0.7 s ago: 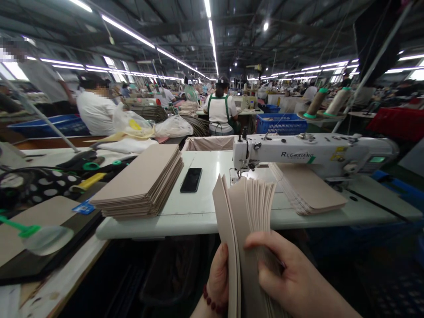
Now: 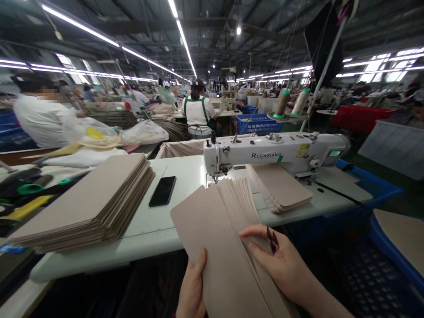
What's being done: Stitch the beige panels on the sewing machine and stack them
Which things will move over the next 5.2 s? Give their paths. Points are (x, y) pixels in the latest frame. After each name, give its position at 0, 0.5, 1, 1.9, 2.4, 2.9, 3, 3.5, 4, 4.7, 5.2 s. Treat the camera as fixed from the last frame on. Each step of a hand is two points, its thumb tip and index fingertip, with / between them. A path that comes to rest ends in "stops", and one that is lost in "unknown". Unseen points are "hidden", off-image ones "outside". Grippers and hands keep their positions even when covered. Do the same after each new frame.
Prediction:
thick stack of beige panels: (244, 234) (250, 229) (249, 220) (288, 213) (283, 182) stops
thin bunch of beige panels: (212, 256) (189, 217) (194, 201) (194, 201) (194, 201) (194, 201) (194, 201) (195, 201) (193, 205) (191, 225) (205, 251)
small thread snips: (272, 239) (282, 228) (291, 212) (319, 194) (322, 194) (343, 208) (351, 221) (352, 249) (248, 238) (208, 204) (223, 229)
left hand: (208, 253)/(203, 239) (185, 198)/(182, 193) (220, 226)/(221, 217) (274, 200)/(261, 191) (267, 166)/(259, 161) (261, 186)/(257, 177) (253, 198)/(248, 183) (200, 235)/(205, 216) (185, 221)/(183, 232) (179, 220)/(165, 218) (190, 251)/(194, 250)
right hand: (251, 244)/(243, 237) (262, 229)/(257, 224) (269, 218)/(265, 212) (311, 190)/(304, 188) (316, 189)/(311, 186) (333, 202)/(328, 195) (339, 214)/(333, 208) (333, 241)/(325, 235) (239, 236)/(233, 238) (200, 211)/(200, 213) (214, 235)/(209, 232)

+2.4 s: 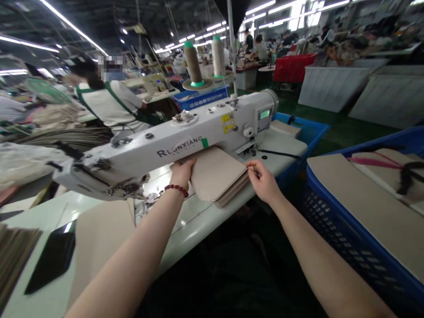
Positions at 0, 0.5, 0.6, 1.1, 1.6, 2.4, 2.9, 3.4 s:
thin bunch of beige panels: (101, 246) (101, 246) (101, 246) (103, 253) (96, 265) (112, 286) outside (202, 247)
small thread snips: (256, 173) (276, 184) (285, 196) (289, 229) (178, 279) (125, 247) (127, 297) (222, 201)
left hand: (196, 158)/(188, 155) (189, 191)/(185, 179) (181, 214)/(173, 193) (120, 300)/(124, 267) outside (74, 302)/(59, 303) outside (151, 256)/(152, 225)
right hand: (250, 170)/(246, 167) (266, 180)/(261, 174) (274, 192)/(268, 187) (272, 227)/(266, 220) (161, 286)/(158, 288) (111, 267)/(116, 266) outside/(106, 314) (208, 232)/(199, 216)

